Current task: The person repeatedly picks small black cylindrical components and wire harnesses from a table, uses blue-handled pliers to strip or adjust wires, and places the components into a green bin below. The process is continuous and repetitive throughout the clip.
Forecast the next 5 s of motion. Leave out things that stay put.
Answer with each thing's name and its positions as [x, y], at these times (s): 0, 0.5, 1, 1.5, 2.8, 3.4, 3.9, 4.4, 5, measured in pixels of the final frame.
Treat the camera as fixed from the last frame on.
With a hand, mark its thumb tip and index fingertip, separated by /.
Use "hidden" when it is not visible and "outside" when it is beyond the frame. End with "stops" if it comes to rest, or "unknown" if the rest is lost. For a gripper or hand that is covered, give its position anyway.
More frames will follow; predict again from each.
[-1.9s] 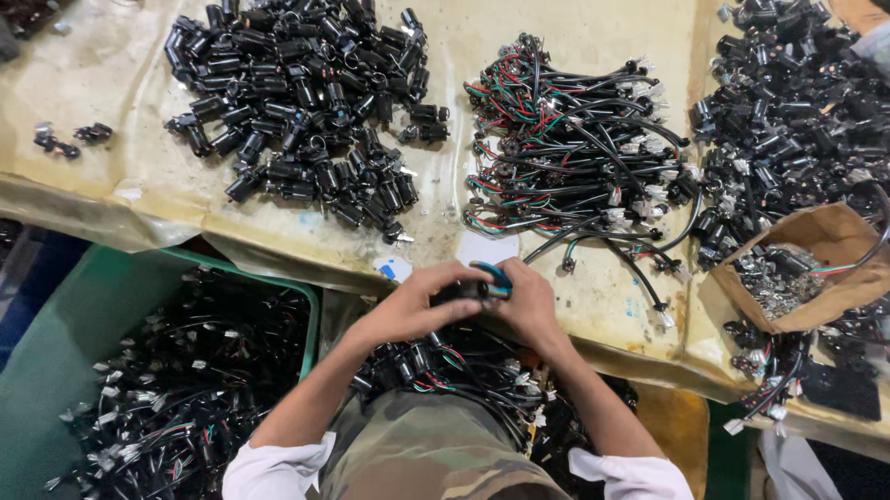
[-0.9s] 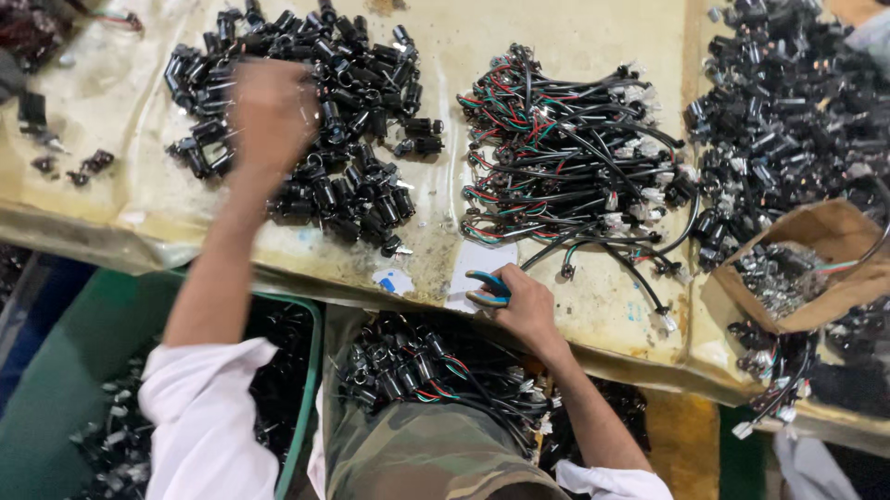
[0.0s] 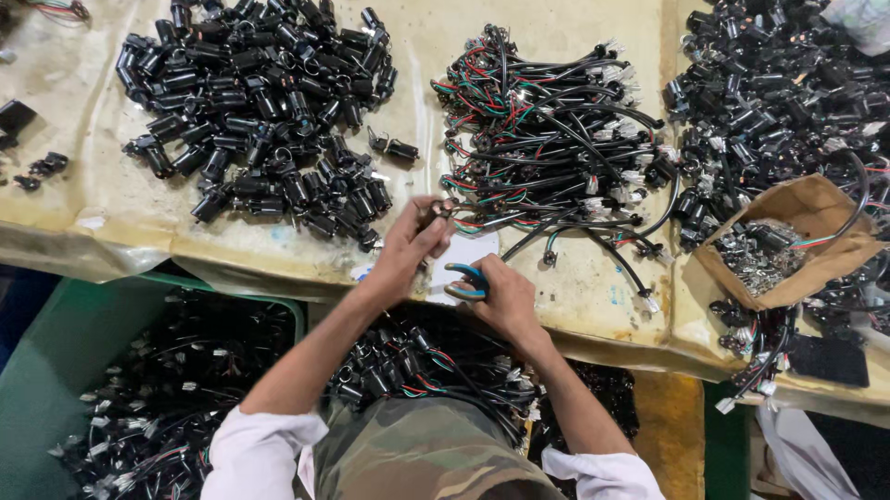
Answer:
blue-handled pliers: [467, 282] [470, 285] [492, 340] [575, 361] [451, 266] [461, 288] [516, 313] [546, 305] [532, 339]
black cylindrical component: [432, 217] [431, 273] [448, 352] [481, 412] hidden hidden hidden hidden hidden
black cylindrical component: [400, 150] [400, 150] [400, 150] [400, 150] [400, 150] [419, 224] [412, 270] [428, 293] [449, 341]
black wire harness: hidden hidden [480, 256] [499, 311] hidden hidden hidden hidden hidden
black wire harness: [526, 242] [526, 242] hidden hidden [510, 227] [512, 233] [519, 196] [518, 227] [435, 278]
left hand: [441, 222]/[446, 209] [440, 252]/[447, 261] [465, 372]/[463, 349] [495, 424]/[483, 404] [404, 212]/[409, 205] [452, 238]/[438, 207] [422, 265]/[446, 259] [460, 320]/[463, 290] [467, 349]/[481, 328]
right hand: [457, 290]/[476, 278] [460, 291]/[475, 280] [463, 362]/[469, 332] [593, 373]/[547, 390] [459, 278]/[459, 256] [451, 284]/[471, 274] [486, 316]/[501, 297] [501, 293]/[507, 292] [482, 337]/[495, 329]

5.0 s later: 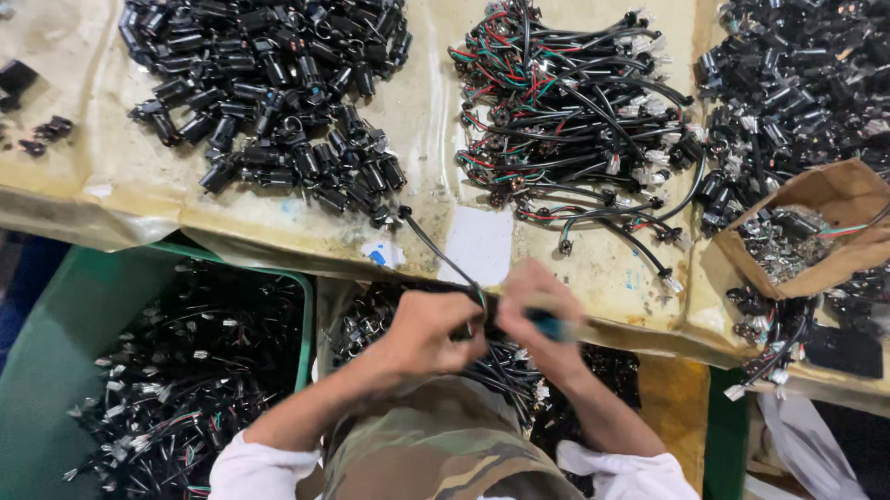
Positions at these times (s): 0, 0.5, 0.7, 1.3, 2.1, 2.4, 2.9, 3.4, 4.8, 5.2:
blue-handled pliers: [545, 324] [587, 356] [578, 224] [479, 262] [533, 282] [631, 283] [503, 308] [573, 345] hidden [487, 255]
black cylindrical component: [464, 329] [484, 359] [414, 378] hidden hidden hidden hidden hidden hidden hidden
black cylindrical component: hidden hidden hidden [408, 155] [436, 279] [459, 285] [455, 319] [481, 372] hidden hidden
black cylindrical component: hidden hidden hidden hidden hidden hidden hidden hidden [462, 231] [445, 274]
black wire harness: [445, 257] [506, 274] [459, 359] hidden hidden hidden hidden hidden hidden hidden
black wire harness: hidden hidden hidden hidden hidden hidden [495, 243] [495, 279] hidden hidden
left hand: [476, 330]/[490, 310] [496, 384]/[483, 357] [426, 411]/[454, 392] [407, 168]/[410, 146] [434, 277]/[444, 288] [485, 305]/[489, 287] [477, 342]/[472, 323] [506, 393]/[498, 373] [478, 249]/[463, 218] [436, 264]/[455, 274]
right hand: [493, 320]/[506, 312] [586, 373]/[548, 365] [535, 223]/[553, 222] [469, 270]/[483, 251] [493, 277]/[509, 268] [575, 260]/[594, 250] [469, 318]/[490, 306] [558, 352]/[535, 361] [485, 248]/[483, 226] [470, 267]/[482, 245]

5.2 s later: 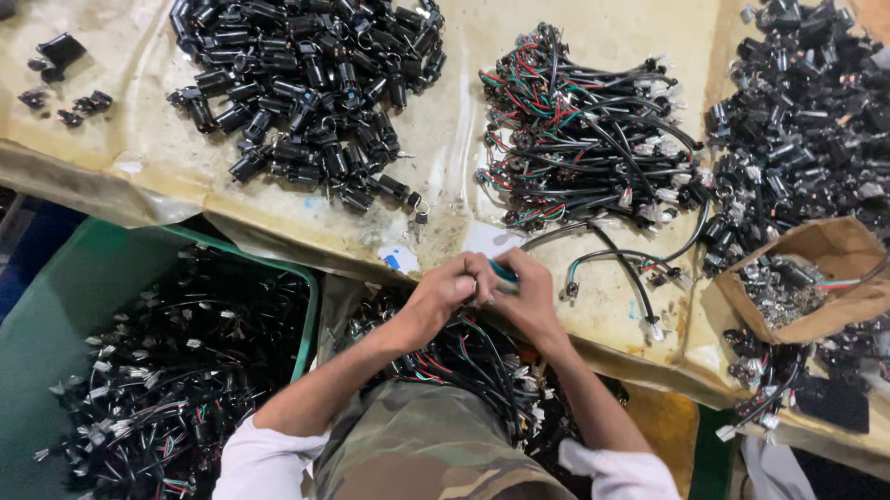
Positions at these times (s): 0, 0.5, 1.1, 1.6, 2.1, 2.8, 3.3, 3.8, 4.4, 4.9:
blue-handled pliers: [502, 275] [546, 345] [611, 377] [625, 353] [521, 310] [536, 273] [520, 290] [577, 305] [542, 341] [614, 321]
black cylindrical component: [469, 289] [486, 334] [502, 405] [409, 421] hidden hidden hidden hidden hidden hidden
black cylindrical component: [392, 187] [392, 187] [392, 187] [392, 187] [392, 187] [482, 260] [485, 296] [480, 284] hidden hidden
black wire harness: [553, 235] [522, 282] [496, 306] [438, 443] [488, 359] [488, 359] [488, 359] hidden hidden hidden
black wire harness: [612, 254] [612, 254] [612, 254] [612, 254] [597, 270] [603, 298] [599, 278] [617, 263] [599, 289] [652, 291]
left hand: [462, 279]/[477, 290] [499, 363]/[502, 341] [509, 414]/[503, 396] [444, 460]/[460, 455] [411, 253]/[427, 231] [495, 278]/[494, 247] [499, 317]/[493, 281] [497, 302]/[497, 272] [772, 266]/[793, 267] [678, 260]/[673, 256]
right hand: [484, 285]/[498, 265] [524, 354]/[536, 333] [645, 412]/[582, 400] [574, 335]/[590, 331] [528, 290]/[528, 276] [516, 282]/[522, 270] [524, 302]/[529, 278] [554, 299]/[568, 291] [520, 336]/[540, 329] [603, 312]/[621, 314]

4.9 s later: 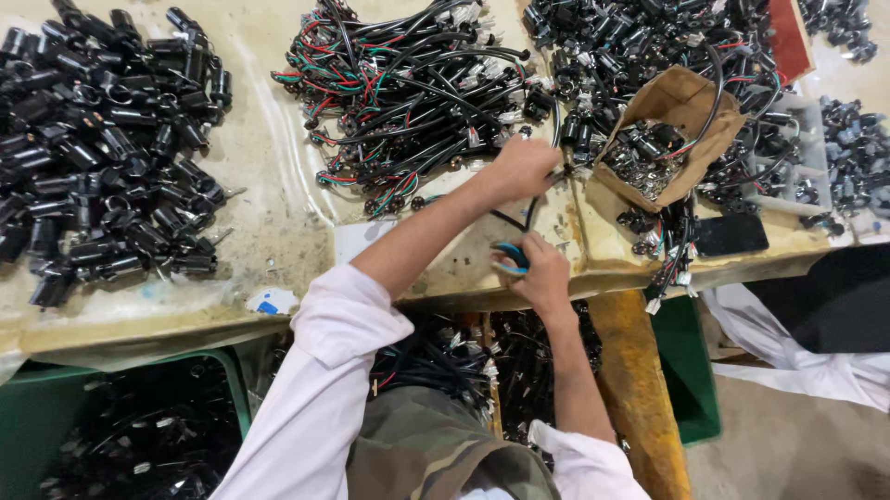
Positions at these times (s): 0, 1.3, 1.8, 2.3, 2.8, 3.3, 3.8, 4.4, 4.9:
blue-handled pliers: [510, 258] [358, 280] [358, 284] [359, 285] [418, 308] [478, 328] [464, 322] [349, 268] [372, 279]
black cylindrical component: hidden hidden [220, 178] [295, 284] [348, 336] [373, 360] [390, 384] hidden hidden
black cylindrical component: hidden hidden hidden [185, 219] [185, 219] [185, 219] [185, 219] [247, 241] [295, 258]
black wire harness: [530, 215] [309, 222] [341, 213] [331, 210] [311, 297] [309, 293] [315, 327] hidden hidden
black wire harness: [508, 218] [476, 201] stops
left hand: [549, 171]/[544, 168] [220, 148]/[184, 148] [245, 182]/[213, 163] [284, 277]/[313, 282] [371, 351]/[369, 314] [390, 358]/[382, 345] [405, 397]/[386, 378] [239, 192]/[211, 202] [271, 238]/[318, 228]
right hand: [497, 255]/[513, 249] [348, 286]/[359, 269] [355, 297]/[357, 273] [362, 287]/[356, 272] [385, 319]/[387, 309] [456, 348]/[446, 324] [464, 347]/[446, 346] [368, 281]/[357, 260] [380, 291]/[376, 269]

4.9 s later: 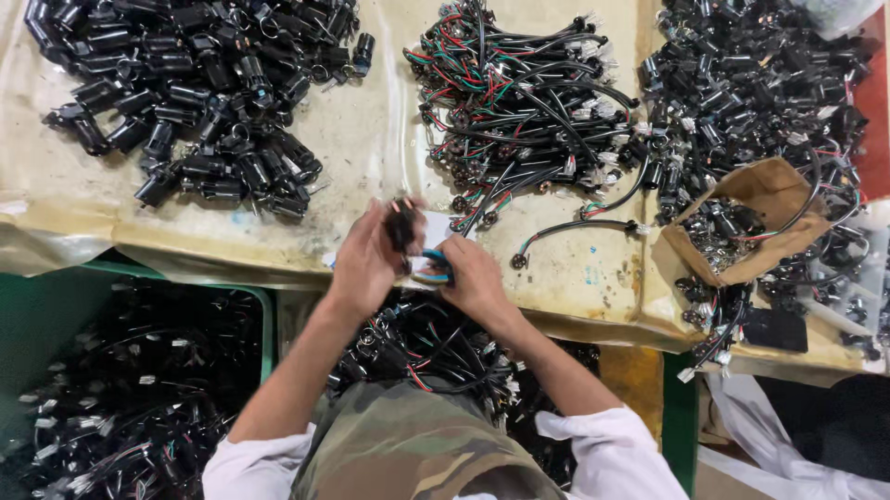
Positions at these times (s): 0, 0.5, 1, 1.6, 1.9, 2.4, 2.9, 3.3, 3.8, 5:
blue-handled pliers: [434, 267] [517, 271] [478, 311] [549, 338] [488, 204] [437, 250] [451, 260] [489, 301] [462, 298] [451, 296]
black cylindrical component: [400, 226] [402, 260] [424, 325] [460, 376] hidden hidden hidden hidden hidden hidden
black cylindrical component: hidden hidden hidden hidden hidden [302, 140] [381, 226] [383, 270] [391, 283] [396, 285]
black wire harness: [487, 199] [516, 204] [435, 246] [453, 278] [423, 356] hidden hidden hidden hidden hidden
black wire harness: hidden hidden hidden hidden hidden [499, 195] [497, 202] [466, 229] [458, 235] [417, 236]
left hand: [375, 201]/[417, 205] [420, 279]/[419, 252] [446, 347]/[435, 330] [479, 394]/[464, 370] [382, 402]/[409, 370] [297, 155]/[294, 139] [382, 228]/[390, 203] [379, 253]/[391, 275] [391, 259]/[399, 271] [390, 278]/[400, 283]
right hand: [437, 280]/[442, 258] [475, 269]/[490, 256] [435, 322]/[453, 310] [556, 362]/[523, 365] [473, 217]/[473, 210] [445, 262]/[443, 234] [438, 266]/[448, 253] [449, 304]/[463, 295] [434, 300]/[446, 292] [414, 307]/[422, 298]

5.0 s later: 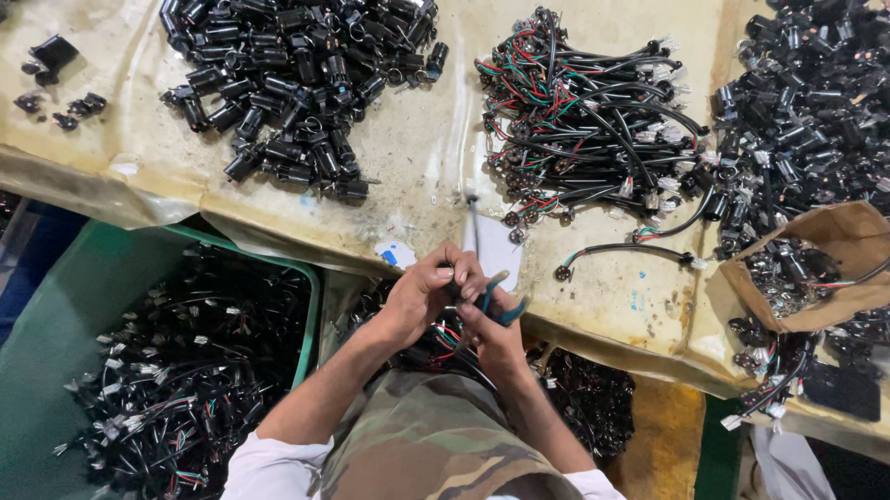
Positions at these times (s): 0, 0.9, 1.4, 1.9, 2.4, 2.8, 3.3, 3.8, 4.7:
blue-handled pliers: [498, 303] [556, 340] [508, 304] [530, 321] [588, 330] [505, 309] [592, 402] [505, 107] [470, 221]
black cylindrical component: [451, 282] [479, 329] [459, 311] [476, 315] [464, 312] [455, 320] [484, 401] hidden hidden
black wire harness: [474, 239] [558, 252] [532, 243] [518, 256] [524, 271] [480, 245] [511, 308] [467, 340] hidden
left hand: [447, 274]/[454, 281] [488, 345]/[490, 335] [477, 325]/[470, 313] [496, 333]/[494, 304] [489, 329]/[500, 299] [474, 346]/[473, 327] [511, 415]/[486, 394] [419, 364]/[454, 331] [412, 331]/[430, 303]
right hand: [461, 308]/[469, 300] [505, 346]/[516, 331] [474, 308]/[490, 303] [493, 317]/[502, 307] [545, 327]/[544, 317] [459, 316]/[475, 305] [583, 421]/[542, 405] [497, 126]/[521, 111] [466, 235]/[476, 210]

